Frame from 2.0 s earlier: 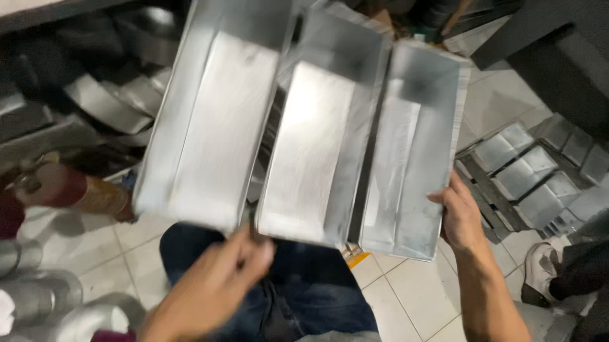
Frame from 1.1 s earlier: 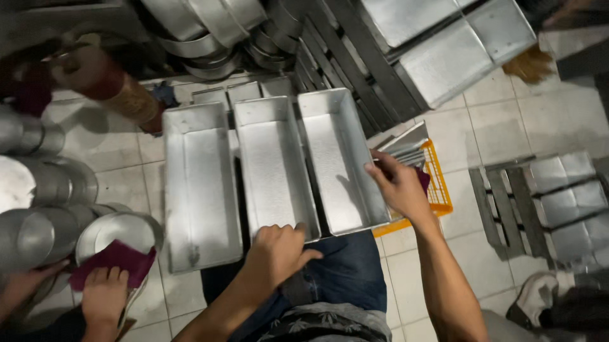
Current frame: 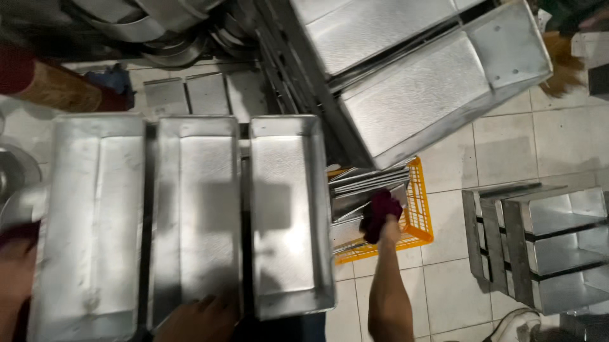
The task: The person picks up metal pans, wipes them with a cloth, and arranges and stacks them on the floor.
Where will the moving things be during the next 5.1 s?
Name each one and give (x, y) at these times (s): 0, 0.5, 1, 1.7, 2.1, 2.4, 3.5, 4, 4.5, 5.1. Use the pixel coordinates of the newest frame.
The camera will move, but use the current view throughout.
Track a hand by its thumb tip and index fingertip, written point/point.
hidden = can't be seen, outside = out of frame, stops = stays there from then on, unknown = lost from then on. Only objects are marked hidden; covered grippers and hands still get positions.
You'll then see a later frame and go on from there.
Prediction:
three-compartment metal loaf pan: (195, 219) (210, 211) (213, 209) (186, 236) (182, 237) (173, 242) (210, 229) (222, 226) (221, 217) (208, 204)
maroon cloth: (381, 215) (393, 243) (258, 128) (183, 206) (206, 161) (225, 237) (111, 177) (124, 140) (119, 262) (539, 275)
left hand: (232, 322)/(237, 307) (236, 313)/(240, 320) (239, 306)/(244, 318) outside/(235, 311) (235, 324)/(236, 322) outside (217, 331)/(192, 307) (212, 326)/(197, 316) (231, 322)/(208, 307) (231, 330)/(228, 309)
right hand: (388, 217)/(392, 217) (464, 255)/(495, 260) (268, 188)/(275, 164) (216, 205)/(199, 185) (196, 191)/(180, 180) (216, 285)/(224, 283) (117, 193)/(98, 162) (154, 182)/(137, 164) (121, 315)/(144, 303) (584, 326)/(564, 300)

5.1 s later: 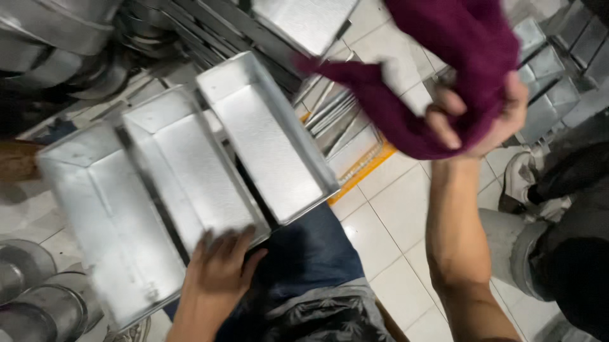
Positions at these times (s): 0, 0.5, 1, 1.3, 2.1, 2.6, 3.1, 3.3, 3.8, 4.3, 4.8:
three-compartment metal loaf pan: (190, 171) (178, 182) (161, 196) (172, 185) (189, 173) (175, 206) (175, 206) (175, 206) (178, 194) (182, 207) (187, 195)
maroon cloth: (457, 71) (422, 108) (377, 127) stops
flat metal pan lid: (354, 152) (354, 152) (358, 128) (359, 123) (423, 176) (385, 341) hidden hidden outside outside outside
left hand: (263, 256)/(251, 241) (259, 263)/(251, 254) (239, 290)/(246, 264) (251, 274)/(256, 252) (280, 249)/(256, 232) (313, 257)/(313, 235) (384, 285)/(374, 281) (425, 333)/(407, 311) (253, 245)/(231, 241) (284, 246)/(260, 258) (284, 238)/(267, 247)
right hand: (500, 88)/(476, 74) (444, 101)/(432, 103) (312, 166)/(319, 179) (322, 163)/(326, 175) (483, 209)/(474, 193) (515, 167)/(512, 163) (519, 261)/(538, 151) (416, 281)/(487, 172) (354, 301)/(356, 243) (362, 299)/(359, 244) (375, 302)/(375, 248)

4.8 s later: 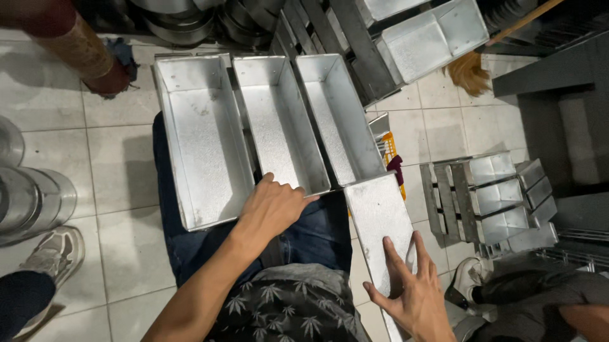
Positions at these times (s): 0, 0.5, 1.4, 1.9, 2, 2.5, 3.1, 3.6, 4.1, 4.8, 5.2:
flat metal pan lid: (386, 252) (388, 248) (383, 248) (374, 224) (367, 207) (334, 118) (336, 115) (347, 110) (341, 115) (351, 111) (352, 116)
flat metal pan lid: hidden hidden hidden hidden hidden hidden hidden (390, 166) (358, 186) (373, 185) (396, 192)
left hand: (317, 205)/(293, 211) (317, 204)/(292, 210) (316, 207)/(291, 215) (319, 208)/(292, 215) (317, 209)/(296, 212) (330, 232)/(295, 211) (328, 227)/(287, 215) (350, 201)/(313, 169) (343, 212)/(302, 183) (355, 201)/(325, 157) (328, 206)/(316, 168)
right hand: (368, 293)/(387, 243) (374, 292)/(390, 243) (369, 288)/(384, 239) (357, 258)/(374, 209) (354, 239)/(367, 193) (322, 122)/(327, 103) (329, 143)/(329, 113) (432, 152)/(423, 146) (326, 190)/(327, 194) (373, 220)/(378, 219) (404, 253)/(408, 240)

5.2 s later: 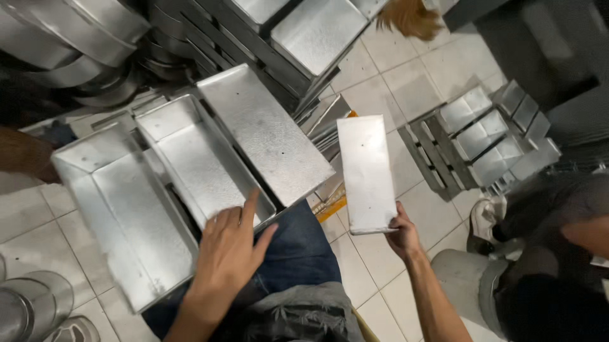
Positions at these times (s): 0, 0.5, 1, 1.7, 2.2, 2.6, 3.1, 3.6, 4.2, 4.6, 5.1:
flat metal pan lid: (265, 133) (254, 138) (254, 138) (254, 138) (258, 140) (254, 132) (248, 136) (241, 132) (242, 133) (242, 134) (238, 128)
flat metal pan lid: (366, 174) (407, 179) (362, 214) (281, 195) (313, 273) (323, 269) (284, 248) (270, 234) (250, 228) (217, 195) (204, 167)
left hand: (276, 231)/(253, 196) (260, 257)/(243, 188) (322, 319)/(321, 304) (334, 315)/(326, 275) (199, 280)/(180, 285) (225, 273)/(210, 286) (227, 273)/(208, 292) (221, 276)/(210, 286) (223, 276)/(214, 285) stops
right hand: (392, 232)/(393, 217) (486, 200)/(483, 193) (407, 151)/(409, 145) (287, 288)/(306, 197) (318, 334)/(318, 261) (329, 332)/(327, 261) (292, 302)/(290, 235) (276, 288)/(282, 220) (289, 322)/(270, 279) (254, 251)/(233, 225) (251, 194)/(227, 168)

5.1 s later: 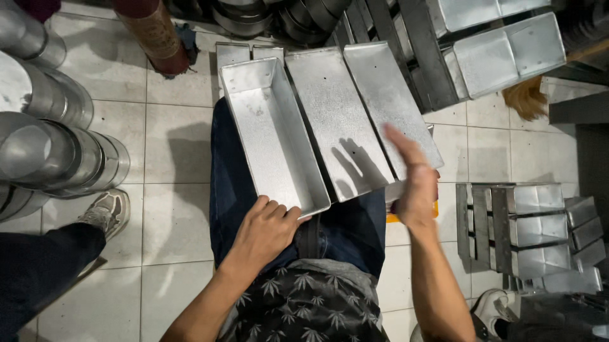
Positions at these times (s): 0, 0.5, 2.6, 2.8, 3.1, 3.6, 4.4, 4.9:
three-compartment metal loaf pan: (338, 123) (334, 121) hidden (317, 125) (339, 118) (334, 115) stops
flat metal pan lid: (392, 106) (402, 111) hidden (425, 98) (473, 97) (424, 127) stops
flat metal pan lid: (339, 123) (341, 122) hidden (355, 116) (390, 111) (345, 110) stops
flat metal pan lid: hidden hidden (402, 187) (413, 185) (463, 179) (392, 211) (372, 102) (350, 179)
right hand: (405, 164)/(381, 134) (323, 169)/(326, 127) (376, 187)/(377, 190) (399, 204)/(402, 201) (451, 238)/(462, 215) (451, 183)/(440, 179) (325, 177)/(398, 117) (340, 232)/(362, 177)

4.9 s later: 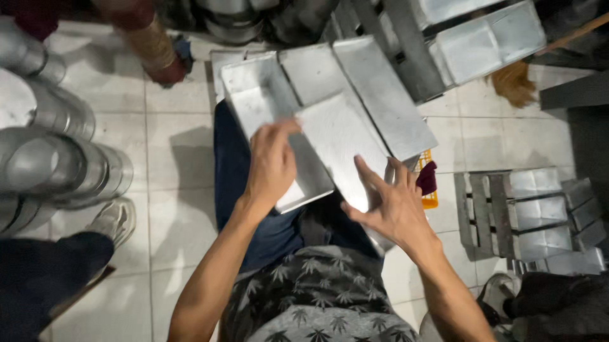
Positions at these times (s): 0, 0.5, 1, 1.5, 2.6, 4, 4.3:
three-compartment metal loaf pan: (331, 109) (339, 108) (340, 110) (345, 109) (344, 113) (342, 114) (349, 114)
flat metal pan lid: (383, 97) (380, 101) (376, 99) (388, 89) (385, 86) (392, 97) (396, 98)
flat metal pan lid: (319, 81) (338, 109) (338, 111) (345, 109) (345, 113) (343, 113) (350, 113)
flat metal pan lid: (348, 166) (354, 239) (366, 261) (398, 246) (418, 257) (409, 247) (405, 249)
left hand: (290, 151)/(302, 136) (235, 85)/(233, 79) (233, 87)/(234, 93) (235, 118)/(218, 105) (236, 140)/(220, 126) (234, 135)/(212, 126) (320, 212)/(308, 176)
right hand: (342, 217)/(359, 164) (361, 301)/(365, 235) (369, 327)/(373, 258) (416, 316)/(408, 257) (432, 319)/(425, 265) (436, 312)/(419, 259) (435, 315)/(416, 261)

